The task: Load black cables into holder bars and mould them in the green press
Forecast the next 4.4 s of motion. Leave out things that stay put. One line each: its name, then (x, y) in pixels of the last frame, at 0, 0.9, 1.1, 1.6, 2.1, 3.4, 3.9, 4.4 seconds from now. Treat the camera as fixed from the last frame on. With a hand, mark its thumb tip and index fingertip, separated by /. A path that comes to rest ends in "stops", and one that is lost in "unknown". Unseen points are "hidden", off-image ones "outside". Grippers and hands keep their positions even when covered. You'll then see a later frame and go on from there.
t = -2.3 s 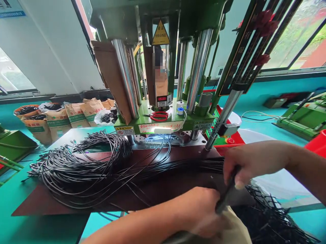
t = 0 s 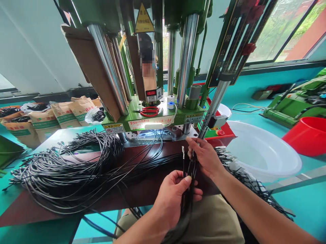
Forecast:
bunch of black cables with metal plugs: (188, 183) (185, 181) (183, 181) (186, 184) (187, 185) (175, 188) (181, 192) (181, 192)
dark metal holder bar: hidden hidden hidden hidden hidden (186, 148) (191, 156) (189, 157)
left hand: (191, 176)/(187, 178) (191, 176)/(187, 174) (188, 175)/(185, 173) (191, 185)/(188, 181) (189, 175)/(191, 178) (181, 164)/(179, 167) (196, 172)/(192, 174) (199, 172)/(193, 175)
right hand: (189, 138)/(188, 143) (186, 154)/(187, 138) (185, 156)/(189, 139) (186, 148)/(186, 146) (182, 147)/(180, 145) (193, 156)/(188, 152) (199, 156)/(188, 154) (197, 157)/(188, 155)

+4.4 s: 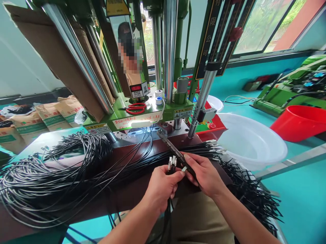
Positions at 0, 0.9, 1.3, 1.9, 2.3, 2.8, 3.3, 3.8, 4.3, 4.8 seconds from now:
dark metal holder bar: (178, 155) (186, 160) (184, 158) (182, 160) (187, 160) (184, 160) (183, 161) (181, 162) (187, 162) (184, 163)
left hand: (187, 170)/(182, 174) (179, 164)/(176, 166) (184, 169)/(179, 173) (184, 169)/(179, 174) (174, 163)/(173, 163) (180, 165)/(177, 169) (180, 165)/(177, 171) (179, 165)/(176, 170) (176, 164)/(173, 164) (180, 164)/(176, 168)
right hand: (186, 155)/(177, 153) (191, 158)/(184, 154) (190, 159)/(182, 154) (188, 161)/(181, 156) (191, 161)/(184, 155) (191, 161)/(183, 156) (188, 162)/(181, 157) (188, 164)/(180, 158) (194, 164)/(186, 158) (193, 165)/(184, 161)

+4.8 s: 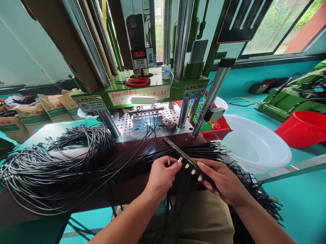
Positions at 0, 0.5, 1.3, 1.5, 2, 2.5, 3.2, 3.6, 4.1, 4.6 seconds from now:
left hand: (184, 161)/(179, 165) (181, 161)/(178, 165) (178, 160)/(176, 163) (178, 159)/(176, 165) (177, 159)/(175, 162) (170, 157)/(169, 163) (171, 158)/(169, 167) (170, 158)/(169, 166) stops
right hand: (198, 163)/(188, 158) (195, 165)/(186, 159) (199, 165)/(189, 159) (198, 166)/(188, 160) (197, 166)/(187, 160) (198, 166)/(188, 161) (197, 168)/(188, 162) (197, 168)/(187, 162) (196, 169)/(186, 163) (193, 172)/(185, 164)

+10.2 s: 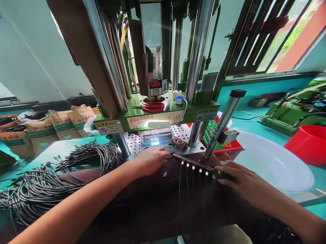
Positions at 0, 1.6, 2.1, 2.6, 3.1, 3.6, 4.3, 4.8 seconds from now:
bunch of black cables with metal plugs: (195, 186) (161, 163) (163, 163) stops
dark metal holder bar: (196, 165) (158, 133) (155, 135) (155, 136) hidden hidden hidden hidden
left hand: (165, 161)/(171, 158) (151, 142)/(148, 137) (153, 199)/(151, 174) (154, 183)/(151, 161) (156, 142)/(156, 135) (152, 143)/(154, 137) (154, 142)/(158, 136) (158, 141)/(161, 136)

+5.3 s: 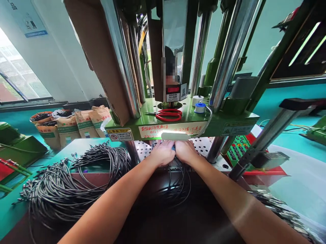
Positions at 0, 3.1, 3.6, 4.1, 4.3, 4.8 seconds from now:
bunch of black cables with metal plugs: (177, 179) (174, 181) (174, 181) (177, 180) (178, 182) (154, 184)

